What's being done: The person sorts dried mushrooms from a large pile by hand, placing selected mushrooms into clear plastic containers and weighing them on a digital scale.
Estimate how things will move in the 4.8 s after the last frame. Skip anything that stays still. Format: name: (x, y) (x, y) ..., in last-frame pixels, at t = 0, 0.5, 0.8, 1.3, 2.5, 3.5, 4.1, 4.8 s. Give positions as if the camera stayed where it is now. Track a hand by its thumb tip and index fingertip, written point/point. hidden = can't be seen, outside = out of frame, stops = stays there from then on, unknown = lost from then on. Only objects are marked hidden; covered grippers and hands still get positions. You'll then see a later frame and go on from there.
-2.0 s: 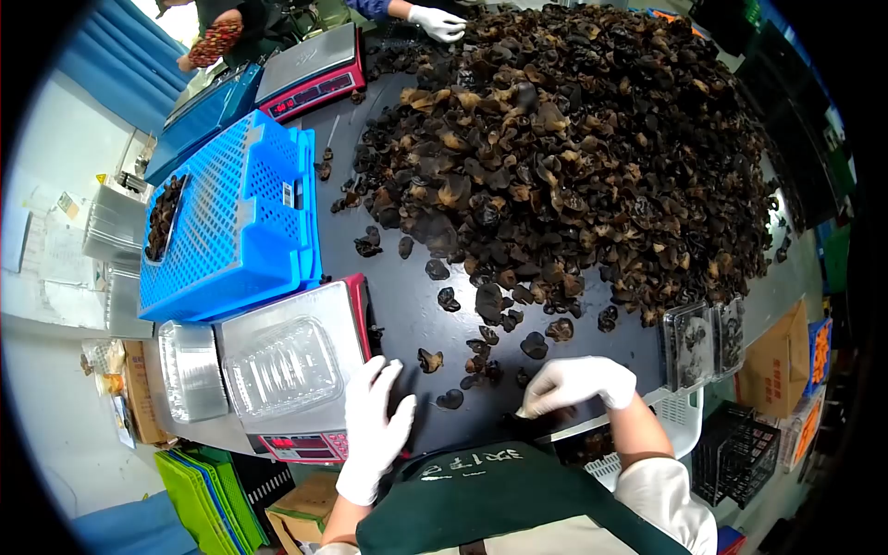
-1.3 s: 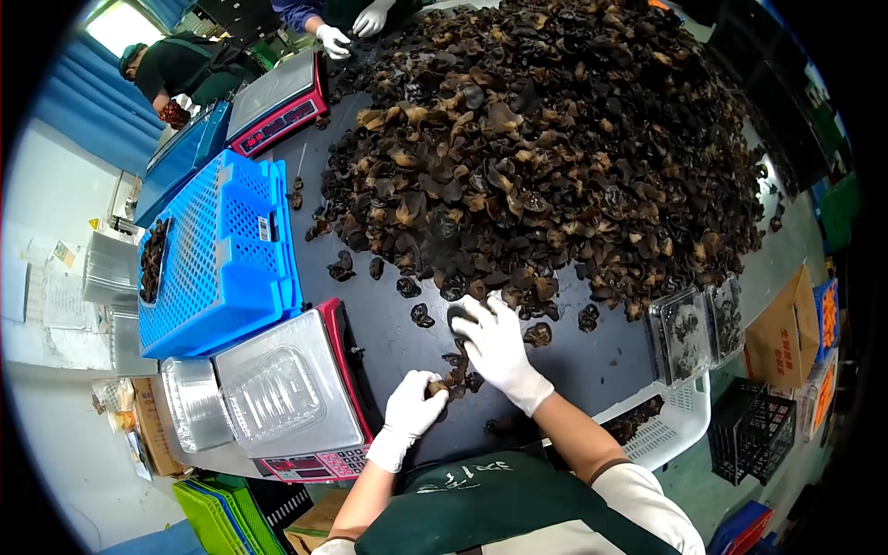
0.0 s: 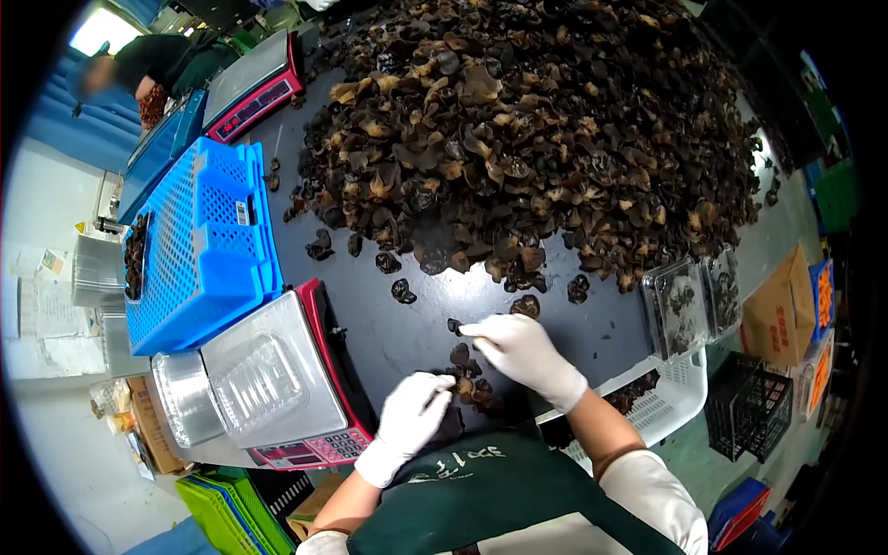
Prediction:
left hand: (448, 395)/(450, 383) (432, 405)/(427, 398) (448, 432)/(430, 409) (433, 401)/(425, 386) (440, 371)/(446, 355) (460, 385)/(453, 342) (456, 317)/(454, 301) (422, 295)/(417, 270)
right hand: (478, 338)/(467, 330) (477, 369)/(466, 358) (458, 373)/(444, 365) (549, 421)/(530, 404) (479, 396)/(472, 372) (517, 267)/(521, 263) (507, 322)/(505, 291) (463, 285)/(461, 264)

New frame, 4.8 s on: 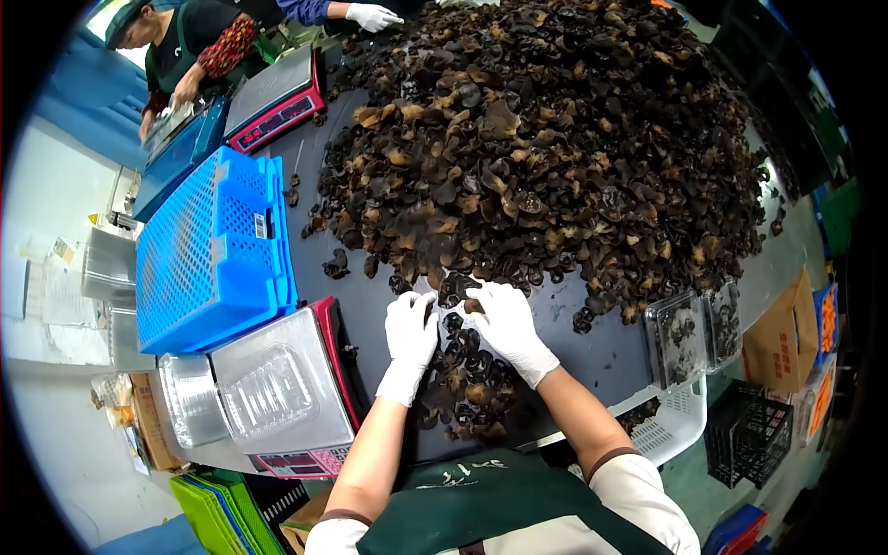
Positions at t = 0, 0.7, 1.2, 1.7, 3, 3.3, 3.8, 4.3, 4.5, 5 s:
left hand: (434, 319)/(430, 295) (495, 346)/(502, 331) (456, 390)/(459, 370) (409, 336)/(404, 316) (448, 386)/(437, 351) (465, 348)/(461, 316) (493, 337)/(492, 332) (425, 327)/(430, 311) (451, 314)/(444, 289) (450, 386)/(454, 378)
right hand: (474, 312)/(473, 292) (581, 316)/(577, 298) (512, 286)/(526, 267) (521, 278)/(525, 270) (530, 368)/(531, 344) (565, 399)/(548, 390) (501, 395)/(496, 372) (496, 378)/(490, 363) (503, 335)/(500, 320) (494, 372)/(496, 367)

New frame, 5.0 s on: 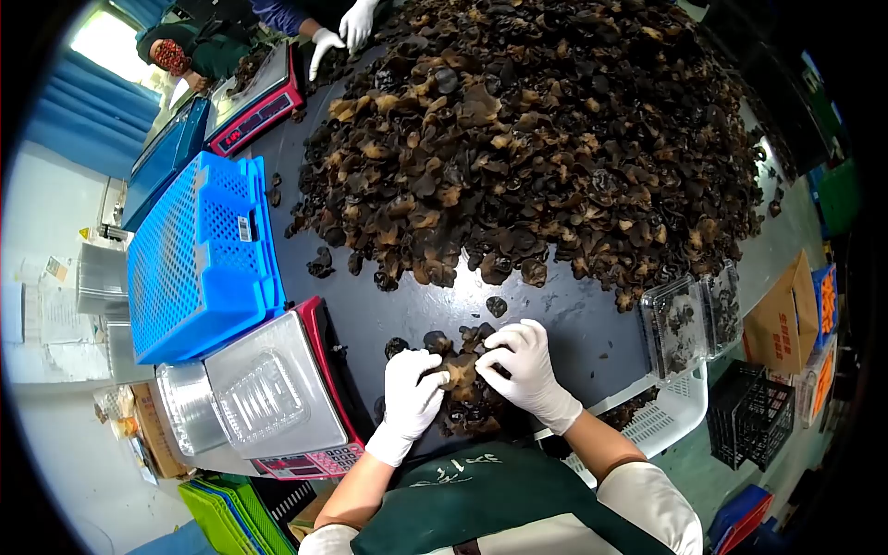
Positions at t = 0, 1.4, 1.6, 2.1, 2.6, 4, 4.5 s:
batch of brown dried mushrooms: (462, 386) (462, 386) (462, 386) (462, 386) (454, 403) (455, 387) (443, 390)
left hand: (440, 384)/(443, 376) (432, 347)/(432, 334) (461, 366)/(456, 352) (437, 334)/(426, 307) (454, 422)/(445, 378) (435, 449)/(389, 391) (421, 438)/(396, 391)
right hand: (484, 368)/(486, 364) (476, 347)/(473, 337) (532, 363)/(517, 352) (500, 339)/(502, 309) (467, 426)/(443, 388) (540, 400)/(539, 377) (462, 406)/(460, 377)

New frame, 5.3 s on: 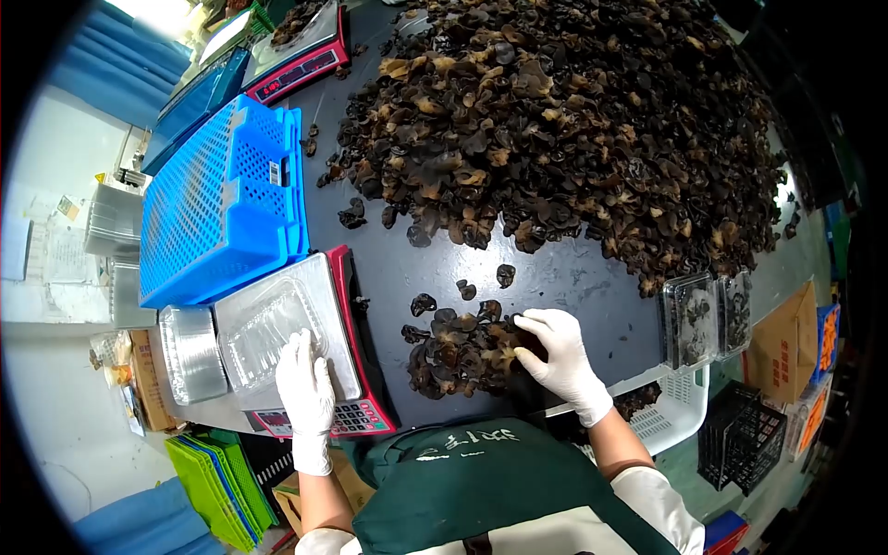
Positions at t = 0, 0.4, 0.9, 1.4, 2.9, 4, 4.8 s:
batch of brown dried mushrooms: (466, 352) (474, 351) (476, 352) (526, 327) (290, 338) stops
left hand: (319, 362)/(306, 333) (455, 412)/(414, 346) (480, 395)/(469, 349) (385, 369)/(376, 354) (297, 390)/(234, 335) (467, 344)/(463, 331) (483, 363)/(477, 330)
right hand: (518, 353)/(519, 322) (527, 385)/(544, 323) (495, 374)/(474, 351) (531, 318)/(524, 297) (417, 323)/(405, 288) (523, 337)/(513, 329) (582, 375)/(578, 363)

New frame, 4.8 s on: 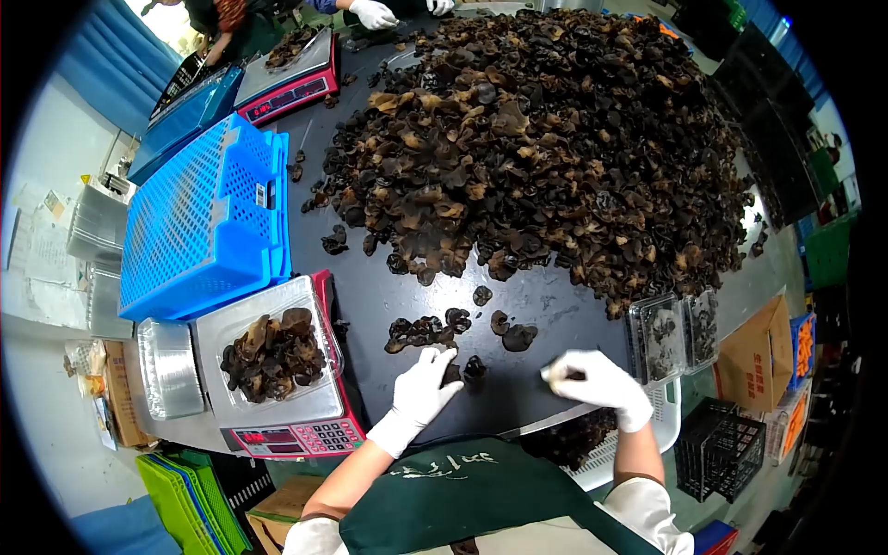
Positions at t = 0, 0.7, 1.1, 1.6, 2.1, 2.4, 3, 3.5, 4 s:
clear plastic container: (275, 355) (275, 355) (275, 355) (275, 355) (275, 355) (282, 355) (161, 209) stops
batch of brown dried mushrooms: (273, 355) (273, 355) (273, 355) (264, 362) (276, 356) (273, 357) (250, 369) (288, 347) (160, 209)
left hand: (459, 384)/(453, 352) (481, 382)/(482, 372) (317, 394)/(310, 372) (255, 391)/(231, 360) (214, 395)/(203, 383) (236, 393)/(224, 382) (234, 406)/(210, 393) (290, 386)/(245, 339) (203, 397)/(180, 385)
right hand: (555, 390)/(550, 380) (538, 313)/(527, 318) (424, 342)/(419, 346) (274, 394)/(250, 359) (367, 335)/(361, 310) (352, 348)/(350, 313) (316, 323)/(310, 315) (327, 327)/(319, 319) (405, 326)/(399, 308)

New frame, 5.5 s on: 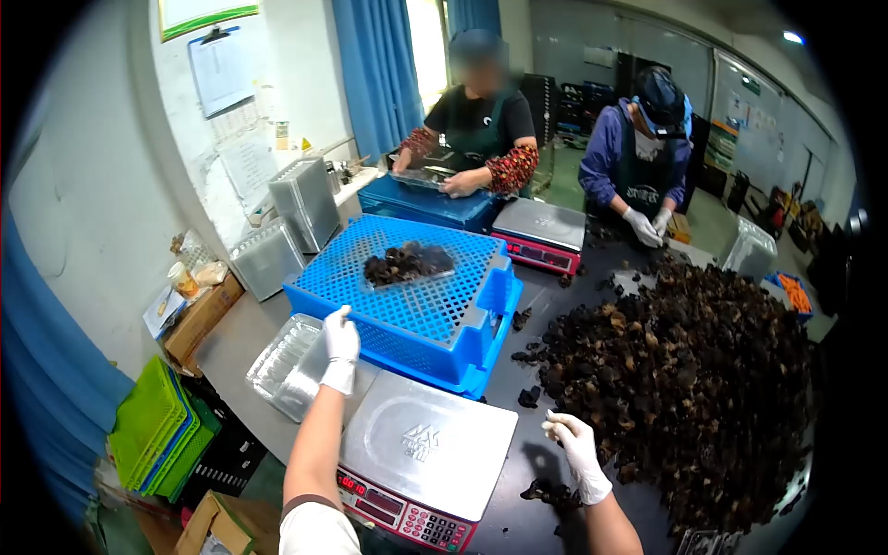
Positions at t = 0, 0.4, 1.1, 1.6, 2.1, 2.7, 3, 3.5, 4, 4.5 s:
clear plastic container: (294, 364) (294, 364) (327, 369) (448, 459) (459, 454) stops
handful of small dark mushrooms: (551, 494) (551, 494) (551, 494) (552, 482) (628, 529) (620, 526) (622, 524) (553, 477) (440, 453) (480, 467)
brown dried mushroom piece: hidden hidden hidden hidden (587, 450) (605, 463) (595, 477) (407, 449) hidden hidden
left hand: (346, 321)/(344, 307) (287, 357)/(287, 356) (299, 362)/(298, 361) (432, 508)/(433, 494) (583, 462)/(590, 434) (599, 469)/(609, 452) (596, 477)/(602, 473) (408, 450)/(412, 436) (385, 439)/(385, 421) (547, 527)/(561, 512)
right hand: (554, 425)/(547, 416) (621, 486)/(621, 478) (545, 491)/(578, 459) (538, 493)/(546, 481) (649, 512)/(643, 512) (639, 515)/(622, 509) (638, 513)/(625, 505) (544, 455)/(526, 452) (444, 473)/(451, 443) (614, 493)/(611, 487)

